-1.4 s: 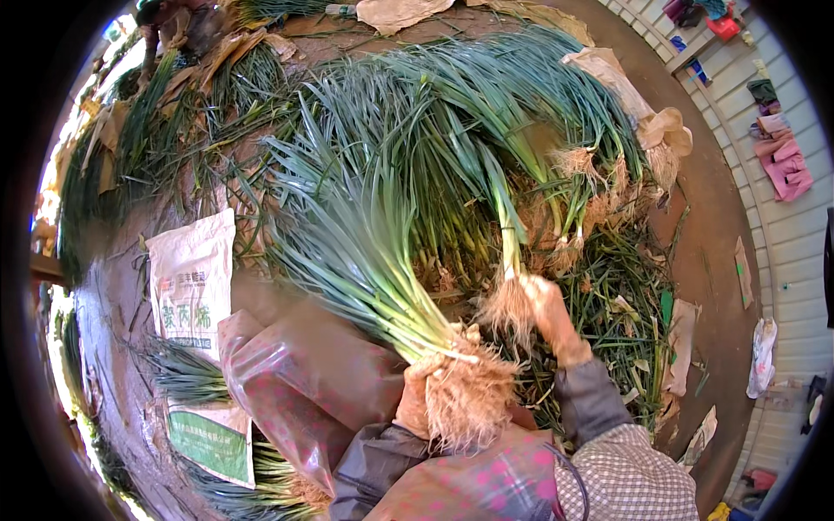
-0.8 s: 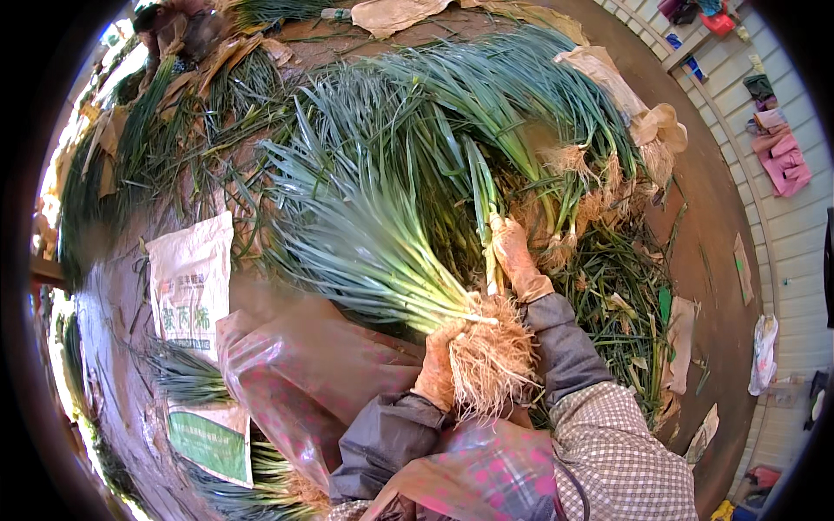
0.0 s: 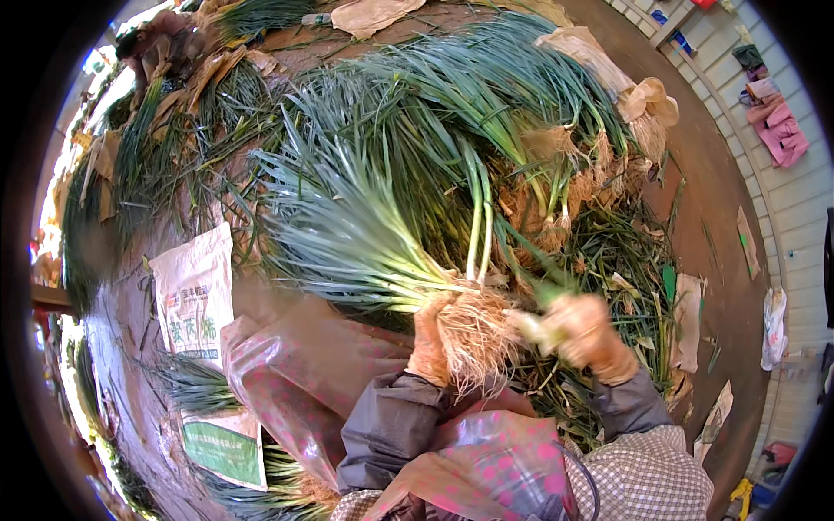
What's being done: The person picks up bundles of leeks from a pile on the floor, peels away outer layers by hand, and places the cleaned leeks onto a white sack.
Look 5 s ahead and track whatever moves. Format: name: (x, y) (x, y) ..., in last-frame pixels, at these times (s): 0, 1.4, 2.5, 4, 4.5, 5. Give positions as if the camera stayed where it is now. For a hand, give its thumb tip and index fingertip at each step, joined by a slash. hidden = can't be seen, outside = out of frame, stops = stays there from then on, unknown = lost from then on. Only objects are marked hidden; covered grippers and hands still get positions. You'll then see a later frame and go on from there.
large bunch of leeks: (384, 260) (387, 305) (397, 293) (361, 292) (372, 290) (383, 288)
left hand: (446, 299)/(468, 282) (450, 361)/(470, 354) (439, 356)/(463, 335) unknown
right hand: (558, 322)/(551, 312) (476, 293)/(461, 291) (514, 271)/(528, 263) (432, 308)/(436, 310) (512, 318)/(513, 310) (443, 306)/(450, 303)

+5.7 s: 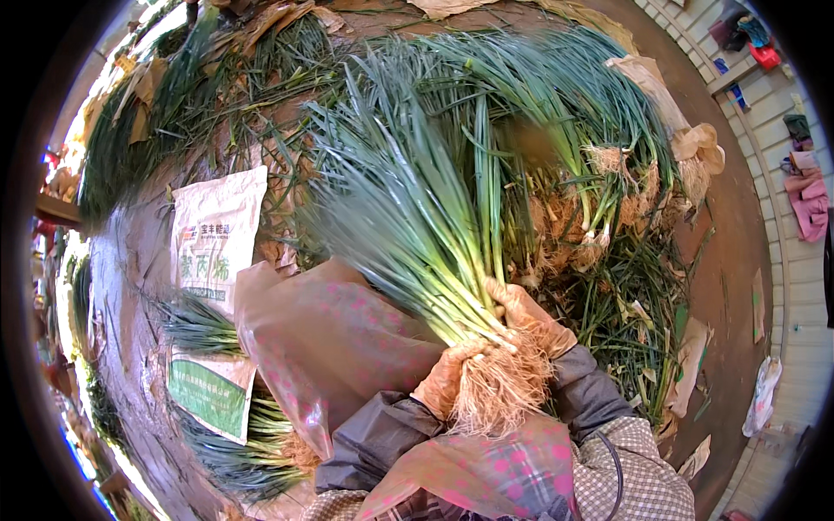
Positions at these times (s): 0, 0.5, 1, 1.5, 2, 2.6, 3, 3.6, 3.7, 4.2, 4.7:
large bunch of leeks: (440, 267) (425, 274) (426, 271) (394, 278) (327, 293) (320, 451) (322, 438) (333, 441) (333, 434) (224, 423) (135, 237)
left hand: (479, 346)/(504, 332) (470, 333)/(500, 327) (452, 333)/(481, 323) (373, 332)/(425, 309) (277, 402)/(357, 366) (308, 477)/(304, 429) (315, 459)/(299, 410) (315, 485)/(293, 435) (320, 486)/(298, 435) (291, 502)/(271, 446) (141, 361)/(136, 325)
right hand: (490, 284)/(476, 301) (530, 264)/(516, 277) (463, 316)/(459, 281) (548, 369)/(538, 370) (382, 259)/(395, 228) (648, 201)/(640, 202) (557, 227)/(559, 177) (452, 200)/(443, 144) (450, 182)/(441, 162) (385, 509)/(323, 483) (139, 261)/(133, 261)

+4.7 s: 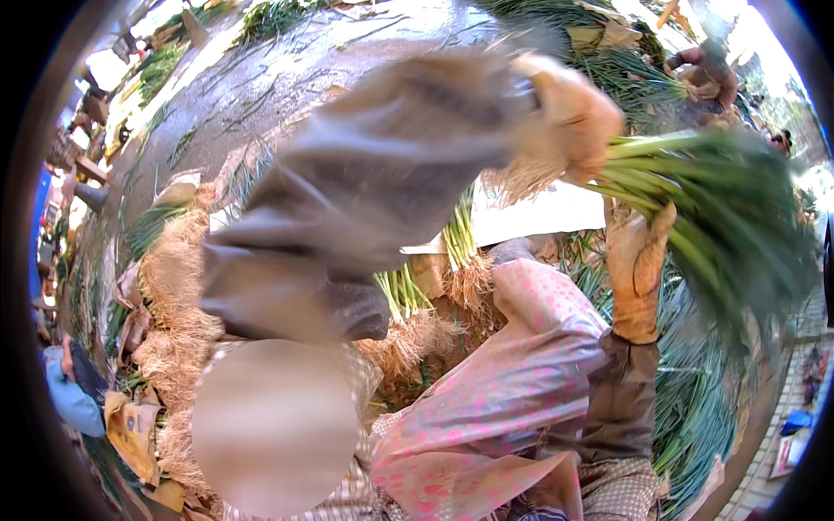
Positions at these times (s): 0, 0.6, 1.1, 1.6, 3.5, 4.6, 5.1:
large bunch of leeks: (658, 176) (443, 190) (445, 205) (453, 195) (570, 225) stops
wide bunch of cleaned leeks: (315, 234) (315, 234) (315, 234) (315, 234) (311, 250) (315, 231) (362, 242)
left hand: (566, 185)/(588, 170) (445, 247)/(450, 246) (444, 260)/(468, 257) (459, 275)/(459, 268) (372, 304)/(381, 305) (358, 293)/(368, 286) (332, 254)/(328, 238)
right hand: (668, 212)/(648, 179) (455, 255)/(477, 240) (468, 260)/(495, 236) (466, 263)/(457, 246) (375, 308)/(375, 310) (388, 300)/(384, 302) (618, 428)/(616, 419)

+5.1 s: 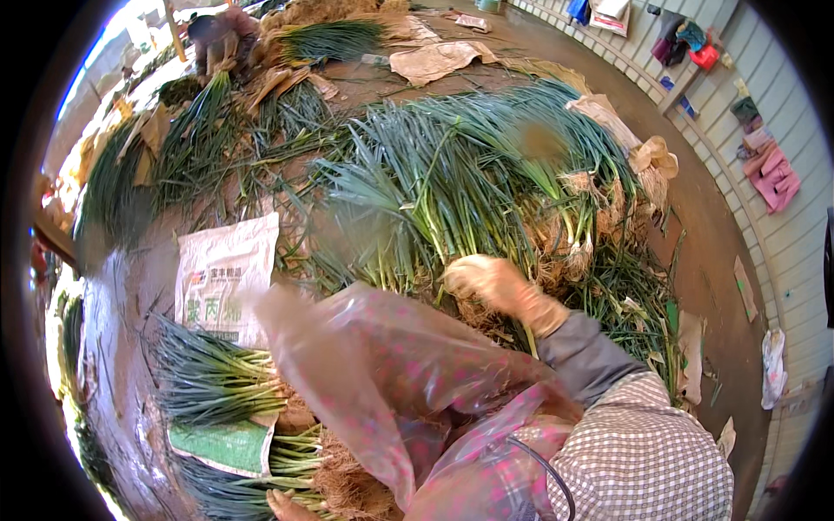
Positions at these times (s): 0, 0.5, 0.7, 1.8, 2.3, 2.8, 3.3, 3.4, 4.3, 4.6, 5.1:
small bunch of leeks: hidden (458, 219) (458, 219) (458, 219) (442, 216) (460, 220) (437, 249) (434, 247) (401, 230) (428, 225) (424, 233)
left hand: (276, 489)/(264, 487) (430, 245)/(418, 238) (448, 274)/(430, 274) (472, 251)/(451, 261) (458, 235)/(463, 239) (491, 257)/(495, 258) (481, 300)/(483, 295) (491, 304)/(494, 298) (426, 280)/(440, 275) (462, 294)/(479, 297) (462, 294)/(463, 296)
right hand: (457, 277)/(453, 272) (504, 236)/(530, 222) (497, 273)/(520, 238) (493, 256)/(520, 233) (470, 245)/(476, 242) (566, 187)/(576, 167) (496, 267)/(493, 261) (476, 256)/(459, 270) (541, 208)/(535, 213) (435, 224)/(417, 224) (476, 253)/(471, 263)

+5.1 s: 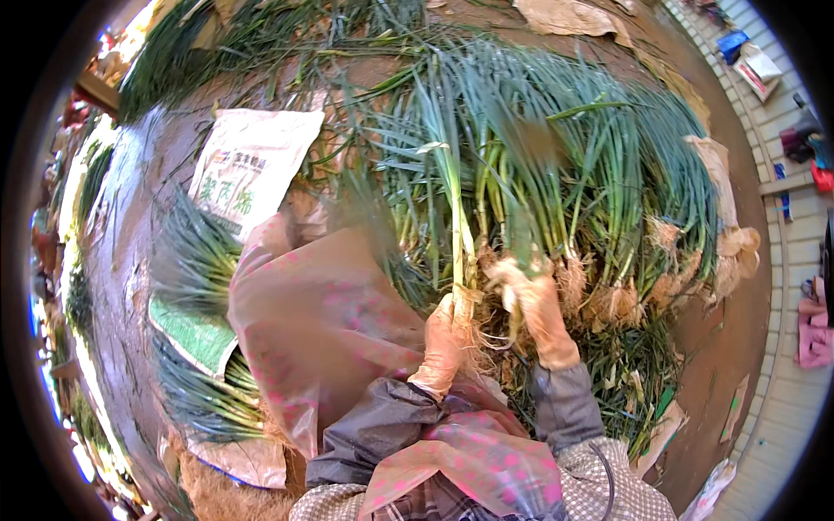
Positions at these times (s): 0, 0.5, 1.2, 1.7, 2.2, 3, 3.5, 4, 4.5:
small bunch of leeks: (456, 208) (456, 205) (453, 230) (440, 228) (448, 223) (447, 212) (445, 211) (434, 217) (386, 214)
left hand: (467, 301)/(468, 299) (454, 301)/(456, 286) (457, 311)/(466, 299) (450, 304)/(461, 300) (453, 304)/(455, 296) (471, 314)/(460, 300) (466, 314)/(436, 273) (430, 319)/(452, 289) (403, 302)/(406, 278)
right hand: (502, 268)/(492, 273) (464, 282)/(465, 270) (520, 310)/(519, 292) (523, 304)/(509, 311) (458, 327)/(461, 325) (468, 288)/(462, 296) (458, 307)/(463, 295) (466, 212)/(460, 213) (418, 309)/(406, 297)

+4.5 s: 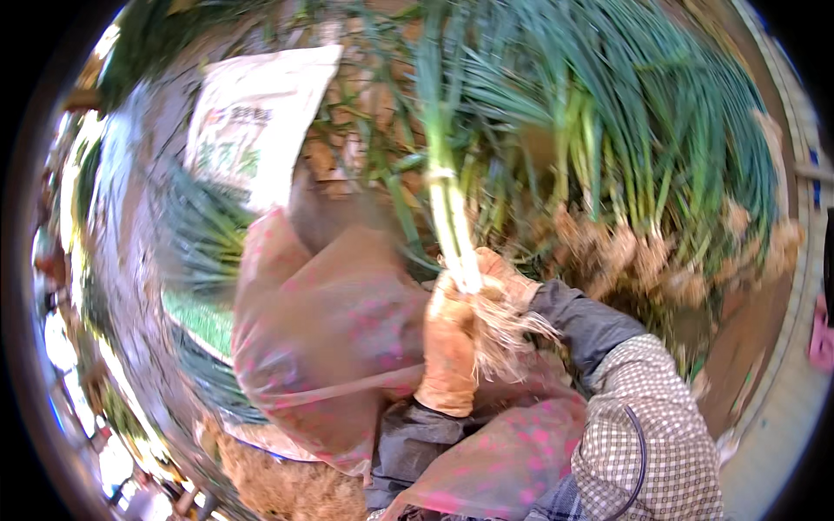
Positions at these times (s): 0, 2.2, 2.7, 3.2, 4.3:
small bunch of leeks: (443, 182) (543, 201) (544, 213) (556, 231) (539, 223)
left hand: (475, 304)/(475, 268) (595, 323)/(595, 307) (583, 313)/(589, 306) (605, 375)/(614, 350) (580, 317)/(583, 299)
right hand: (466, 275)/(452, 262) (605, 223)/(593, 226) (629, 294)/(610, 305) (655, 352)/(664, 347) (589, 267)/(574, 272)

